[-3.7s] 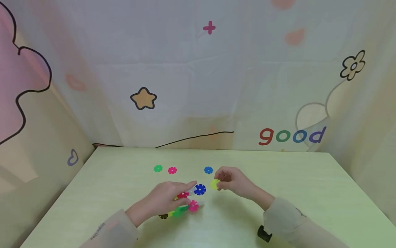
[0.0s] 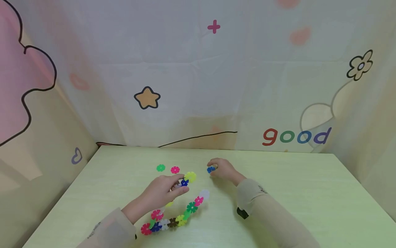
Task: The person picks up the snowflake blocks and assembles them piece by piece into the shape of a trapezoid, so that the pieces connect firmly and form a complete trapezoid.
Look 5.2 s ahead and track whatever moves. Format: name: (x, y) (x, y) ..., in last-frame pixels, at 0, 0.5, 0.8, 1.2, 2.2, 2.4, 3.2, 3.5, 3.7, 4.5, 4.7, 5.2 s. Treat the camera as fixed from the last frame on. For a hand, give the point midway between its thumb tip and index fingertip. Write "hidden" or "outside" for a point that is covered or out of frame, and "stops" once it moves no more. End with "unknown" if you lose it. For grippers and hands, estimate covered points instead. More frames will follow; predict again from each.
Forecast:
multicolored snowflake block assembly: (174, 214) (174, 214) (175, 214) (175, 214) (185, 212) (186, 213) (196, 213) (196, 212) (197, 212) (197, 213) (199, 213) (200, 215)
yellow snowflake block: (191, 177) (189, 176) (189, 176) (189, 176) (191, 168) (189, 170) (189, 170) (188, 170) (189, 170) (191, 171) stops
blue snowflake block: (211, 169) (214, 177) (215, 179) (215, 179) (218, 170) (211, 171) (199, 176) stops
left hand: (192, 179) (190, 179) (191, 179) (190, 178) (195, 174) (195, 174) (196, 168) (195, 167) (195, 166) (197, 168) stops
right hand: (211, 167) (217, 173) (217, 174) (218, 176) (222, 166) (216, 168) (204, 173) (203, 175) stops

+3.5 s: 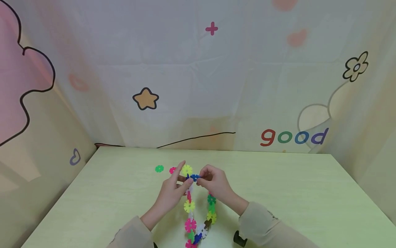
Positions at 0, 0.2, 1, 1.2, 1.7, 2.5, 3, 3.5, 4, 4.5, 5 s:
multicolored snowflake block assembly: (195, 212) (195, 212) (196, 213) (197, 214) (198, 216) (182, 206) (151, 195) (139, 193) (138, 194) (151, 196) (165, 202)
yellow snowflake block: (187, 170) (187, 170) (190, 171) (191, 171) (191, 173) (166, 167) (133, 160) (118, 160) (120, 161) (135, 161) (153, 164)
blue snowflake block: (195, 177) (195, 177) (196, 177) (197, 177) (196, 178) (173, 171) (141, 163) (127, 163) (128, 163) (142, 164) (160, 168)
green snowflake block: (159, 168) (159, 168) (159, 168) (159, 168) (159, 168) (159, 168) (159, 168) (159, 168) (174, 175) (190, 182) (212, 193)
pink snowflake block: (173, 170) (173, 170) (173, 170) (173, 170) (173, 170) (173, 170) (173, 170) (183, 173) (194, 177) (205, 180) (223, 187)
left hand: (194, 167) (193, 167) (196, 168) (196, 168) (197, 170) (178, 165) (147, 156) (133, 155) (134, 155) (148, 157) (165, 162)
right hand: (201, 175) (200, 176) (199, 176) (200, 176) (199, 176) (193, 170) (185, 168) (164, 172) unknown

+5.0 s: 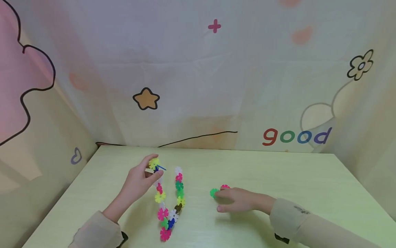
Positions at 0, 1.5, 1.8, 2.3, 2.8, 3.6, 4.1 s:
multicolored snowflake block assembly: (167, 202) (175, 207) (183, 208) (193, 210) (198, 211) (205, 214) (208, 217)
yellow snowflake block: (154, 163) (164, 167) (171, 168) (179, 170) (182, 173) (189, 177) (191, 178)
blue snowflake block: (161, 167) (170, 172) (178, 172) (186, 174) (191, 176) (196, 180) (199, 183)
green snowflake block: (215, 193) (219, 192) (217, 184) (204, 180) (200, 181) (204, 184) (208, 187)
left hand: (167, 161) (176, 165) (182, 166) (190, 168) (194, 169) (199, 173) (202, 175)
right hand: (218, 196) (220, 187) (218, 178) (207, 174) (203, 175) (207, 178) (208, 176)

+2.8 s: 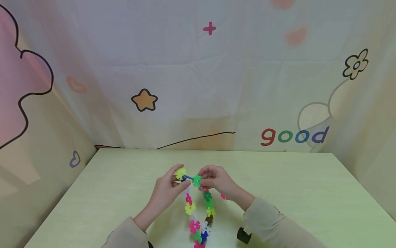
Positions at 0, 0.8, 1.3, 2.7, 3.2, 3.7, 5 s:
multicolored snowflake block assembly: (197, 211) (203, 214) (207, 218) (208, 215) (213, 219) (211, 220) (205, 211)
yellow snowflake block: (181, 174) (187, 178) (190, 179) (191, 179) (189, 187) (183, 190) (176, 184)
blue snowflake block: (189, 177) (194, 181) (197, 184) (197, 183) hidden hidden hidden
green snowflake block: (197, 181) (201, 185) (206, 188) (203, 187) (205, 189) (200, 192) (192, 185)
left hand: (192, 170) (197, 173) (201, 176) (201, 176) (203, 182) (200, 184) (193, 177)
right hand: (201, 175) (205, 178) (206, 177) (205, 180) (205, 182) (209, 180) (229, 187)

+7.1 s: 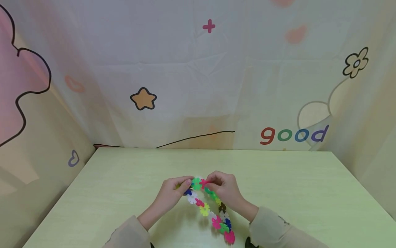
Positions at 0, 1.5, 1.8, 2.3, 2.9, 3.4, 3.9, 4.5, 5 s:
green snowflake block: (197, 183) (192, 192) stops
left hand: (197, 177) (203, 185) stops
right hand: (207, 180) (209, 184) (209, 188) (212, 185) (213, 186) (211, 176) (208, 178) (210, 177) (213, 181)

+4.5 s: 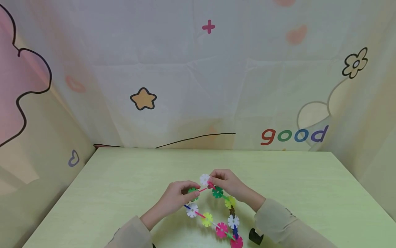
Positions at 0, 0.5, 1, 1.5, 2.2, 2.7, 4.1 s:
multicolored snowflake block assembly: (213, 215) (212, 218) (210, 220) (210, 222) (214, 217) (213, 218) (222, 186)
green snowflake block: (193, 194) (191, 194) (189, 194) (191, 196) (193, 194) (191, 194) (200, 181)
pink snowflake block: (202, 189) (200, 189) (199, 190) (200, 191) (203, 190) (202, 189) (203, 174)
left hand: (203, 187) (201, 187) (200, 187) (202, 188) (204, 187) (203, 187) (207, 175)
right hand: (210, 178) (213, 182) (214, 186) (213, 187) (213, 184) (212, 183) (240, 173)

